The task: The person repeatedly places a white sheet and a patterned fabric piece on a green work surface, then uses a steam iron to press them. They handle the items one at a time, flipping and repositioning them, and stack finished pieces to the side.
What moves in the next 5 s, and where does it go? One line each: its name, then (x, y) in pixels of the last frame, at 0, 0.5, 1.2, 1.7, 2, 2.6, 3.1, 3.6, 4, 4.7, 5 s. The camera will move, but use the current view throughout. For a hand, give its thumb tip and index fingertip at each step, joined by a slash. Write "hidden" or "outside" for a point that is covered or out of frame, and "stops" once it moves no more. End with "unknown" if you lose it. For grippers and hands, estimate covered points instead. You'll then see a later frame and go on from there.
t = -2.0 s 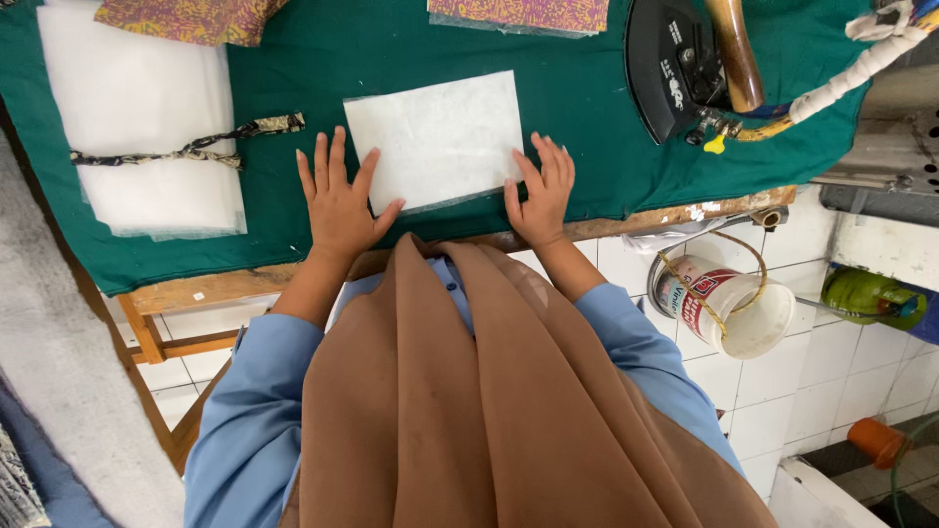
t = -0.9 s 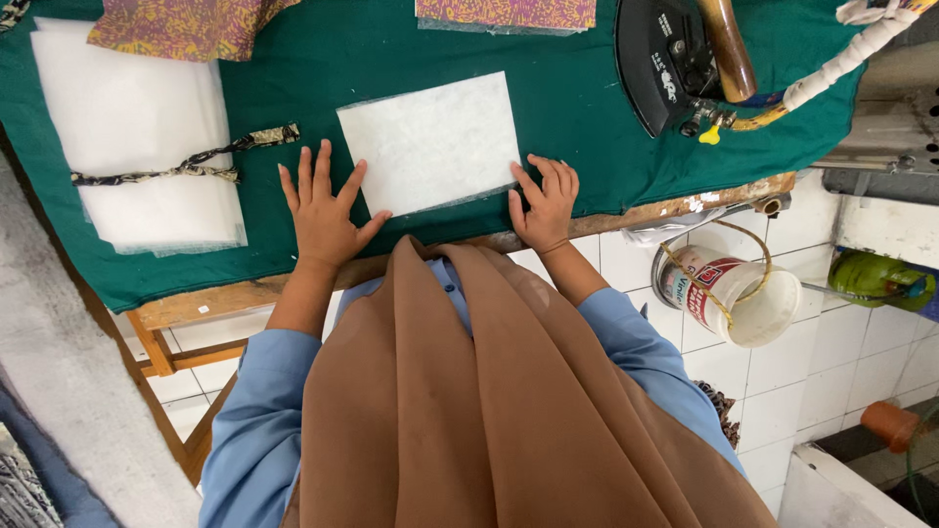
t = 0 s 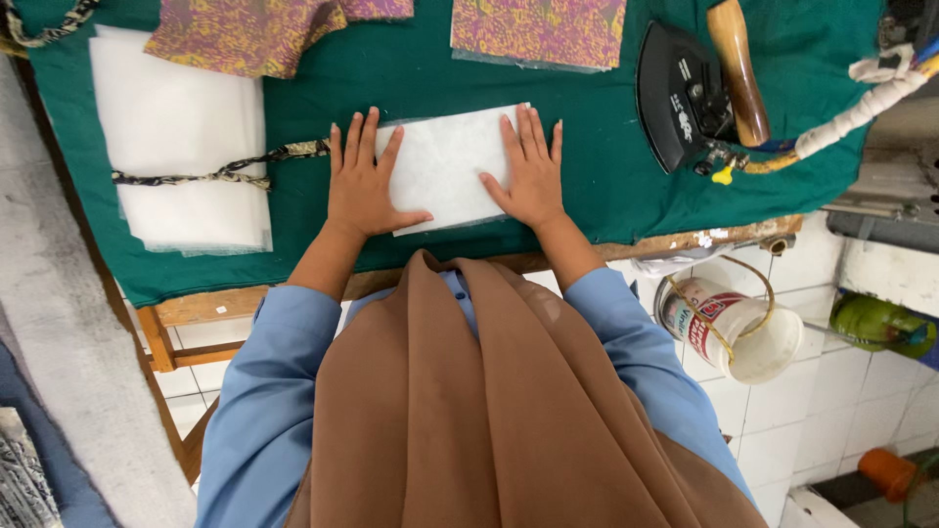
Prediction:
purple and yellow patterned fabric piece: (235, 35) (324, 62) (407, 216) (442, 236) (433, 200) (443, 185) (447, 173) stops
left hand: (431, 218)/(398, 131) (293, 87)/(279, 69) (407, 254)/(430, 173) (368, 258)/(380, 220) (364, 190)/(347, 161) (376, 184)/(360, 152) (394, 180)/(380, 147) (398, 195)/(378, 152) (390, 201)/(374, 148) (382, 189)/(372, 153) (399, 185)/(383, 150)
right hand: (485, 172)/(510, 116) (487, 177)/(513, 125) (418, 235)/(420, 138) (499, 208)/(492, 218) (494, 194)/(492, 181) (516, 150)/(513, 155) (526, 139)/(532, 134) (519, 147)/(532, 133) (526, 146)/(535, 131) (527, 148)/(535, 136) (551, 134)/(560, 115)

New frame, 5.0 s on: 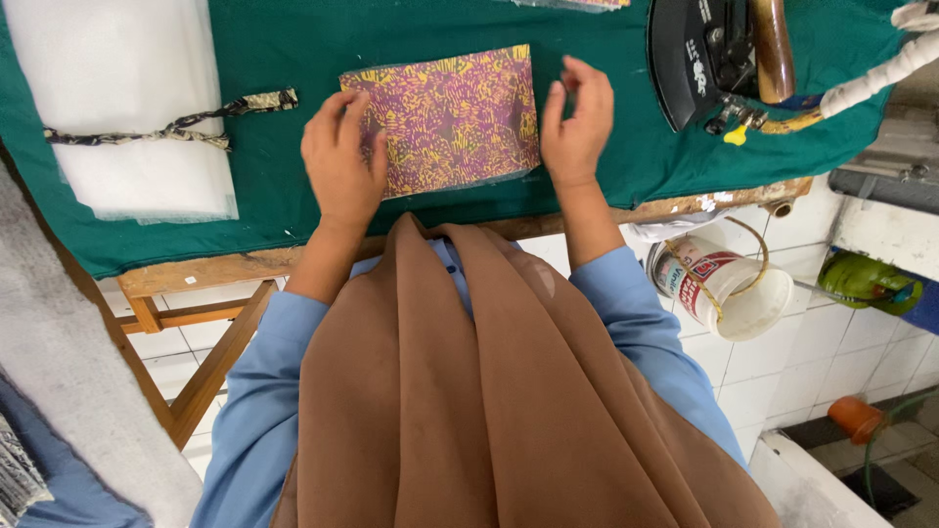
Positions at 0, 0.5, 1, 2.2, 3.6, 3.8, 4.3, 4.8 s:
black steam iron with wooden handle: (712, 59) (712, 59) (715, 51) (438, 131) (404, 97) (407, 66) (430, 140) (533, 142)
left hand: (384, 138)/(367, 97) (435, 168)/(408, 96) (429, 165)/(404, 86) (383, 166)/(370, 122) (388, 204)/(381, 174) (394, 214)/(386, 185) (354, 73)/(359, 66) (384, 126)/(398, 86)
right hand: (555, 85)/(566, 63) (474, 134)/(503, 75) (745, 27)/outside (472, 123)/(476, 95) (423, 79)/(404, 60) (432, 41)/outside (456, 149)/(432, 119) (571, 155)/(564, 93)

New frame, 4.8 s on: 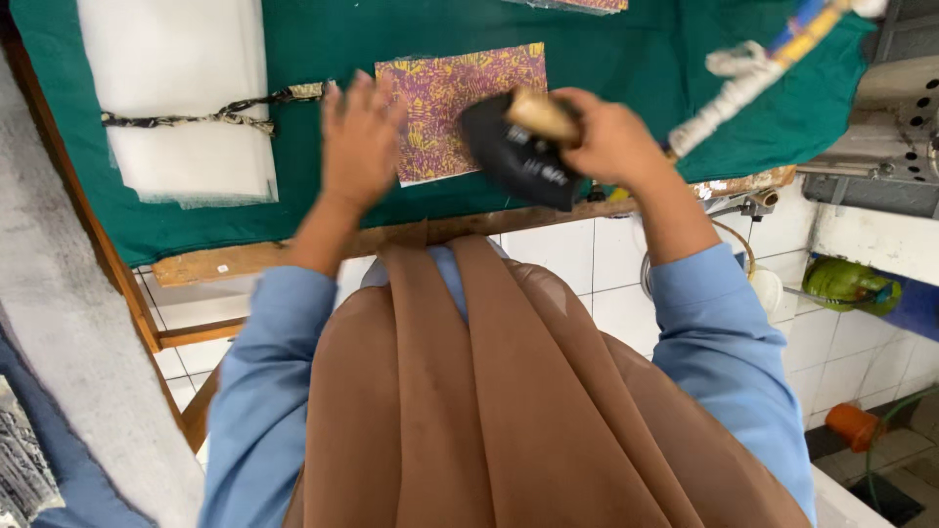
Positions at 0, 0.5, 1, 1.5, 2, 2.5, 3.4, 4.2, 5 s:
purple and yellow patterned fabric piece: (448, 110) (448, 110) (467, 139) (516, 152) (544, 121) (577, 177) (567, 95) outside outside
purple and yellow patterned fabric piece: (580, 4) (580, 4) (580, 4) (580, 4) (580, 4) (580, 4) (580, 4) (580, 4) outside
black steam iron with wooden handle: (528, 144) (607, 94) (666, 94) stops
left hand: (390, 139)/(401, 101) (383, 172)/(351, 142) (401, 181)/(384, 154) (407, 163)/(391, 147) (436, 114)/(434, 97) (498, 127)/(497, 104) (432, 78)/(449, 67) (473, 196)/(469, 158) (379, 173)/(326, 145)
right hand: (564, 154)/(554, 97) (641, 91)/(651, 53) (618, 102)/(664, 43) (543, 98)/(528, 82) (598, 64)/outside (530, 120)/(537, 106) outside outside outside

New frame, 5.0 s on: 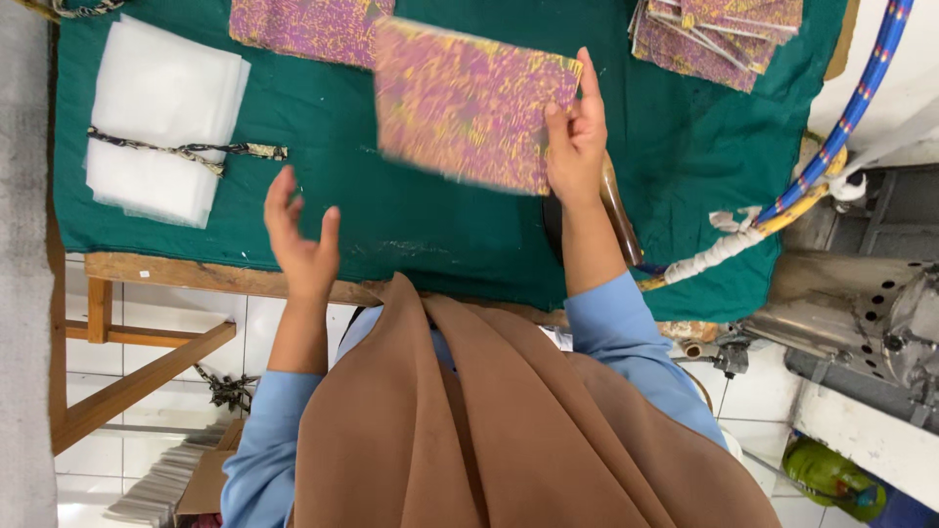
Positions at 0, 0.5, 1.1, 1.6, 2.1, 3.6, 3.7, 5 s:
purple and yellow patterned fabric piece: (474, 106) (408, 205) (401, 209) (401, 209) (401, 209) (401, 209) (401, 209) (347, 145)
black steam iron with wooden handle: (605, 220) (605, 220) (612, 221) (544, 194) (509, 209) (581, 231) (605, 214) (630, 201)
translucent film strip: hidden (414, 269) (410, 255) (410, 255) (410, 255) (410, 255) (410, 255) (602, 279)
left hand: (332, 210)/(291, 177) (361, 226)/(358, 217) (409, 209)/(391, 164) (345, 219)/(336, 186) (364, 216)/(342, 172) (380, 179)/(389, 148) (391, 181)/(405, 147) (289, 176)/(300, 159)
right hand: (549, 114)/(582, 65) (501, 180)/(530, 144) (627, 213)/(669, 185) (568, 198)/(575, 187) (527, 201)/(536, 182) (610, 235)/(624, 198) (629, 219)/(645, 189) (692, 285)/(672, 299)

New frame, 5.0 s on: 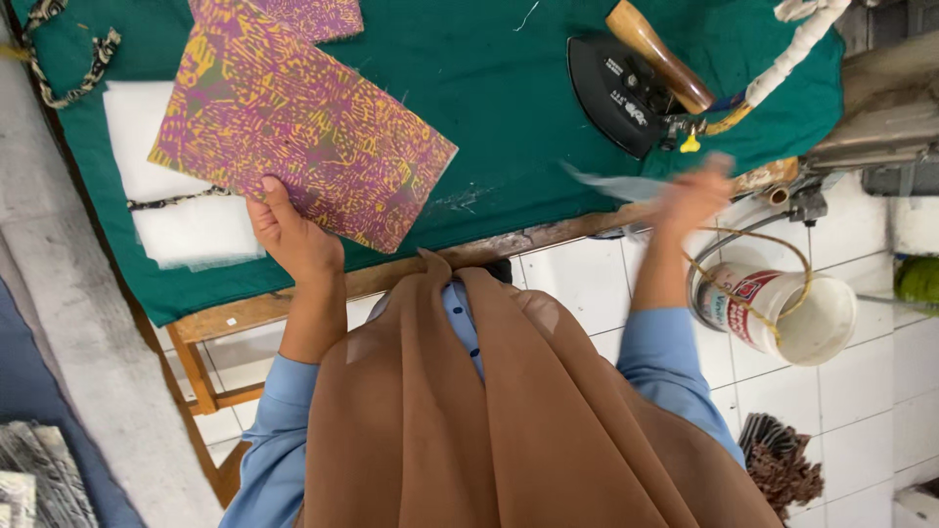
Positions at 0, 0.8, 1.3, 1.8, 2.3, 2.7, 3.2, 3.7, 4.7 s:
purple and yellow patterned fabric piece: (301, 125) (433, 128) (417, 170) (417, 170) (417, 170) (425, 172) outside outside outside
black steam iron with wooden handle: (634, 88) (634, 88) (595, 99) (475, 148) (622, 102) (588, 107) stops
left hand: (266, 184)/(272, 163) (390, 180)/(379, 171) (401, 231)/(396, 210) (413, 224)/(397, 189) (409, 216)/(391, 187) (370, 207)/(360, 189) (301, 210)/(281, 201) (328, 375)/(313, 383) (435, 456)/(434, 456)
right hand: (723, 157)/(705, 180) (579, 113)/(566, 106) (591, 76)/(614, 54) (496, 143)/(488, 128) (636, 92)/(651, 56) (534, 119)/(554, 60) outside outside outside

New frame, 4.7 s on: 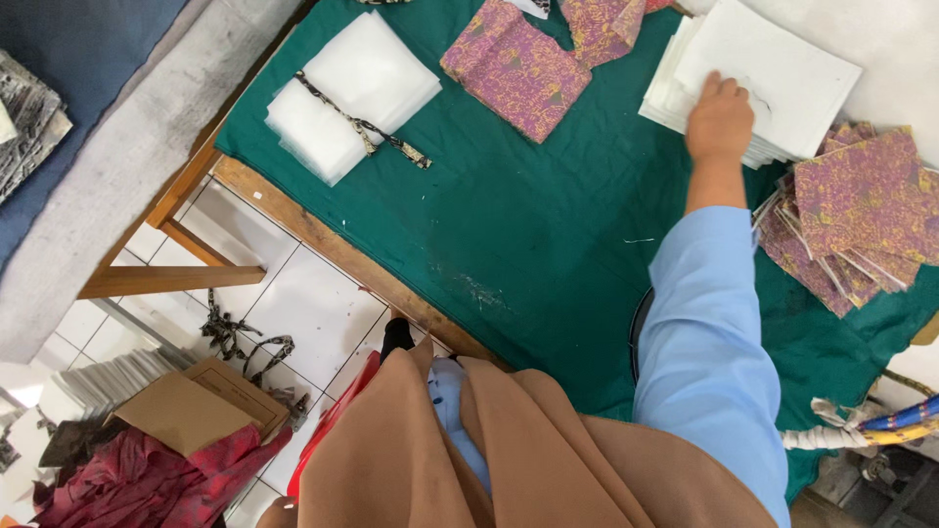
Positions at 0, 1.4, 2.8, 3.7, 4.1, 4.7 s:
white rectangular sheet: (773, 76) (725, 61) (528, 238) stops
thin translucent adhesive sheet: hidden hidden (385, 99) (377, 116) (370, 106) (357, 93)
left hand: (303, 471)/(297, 471) (318, 372)/(307, 367) (354, 152)/(357, 145) (352, 137)/(351, 133) (345, 99)/(341, 97) (340, 145)/(311, 110)
right hand: (700, 96)/(716, 76) (717, 72)/(714, 59) outside outside (420, 289)/(403, 276) (371, 112)/(367, 111)

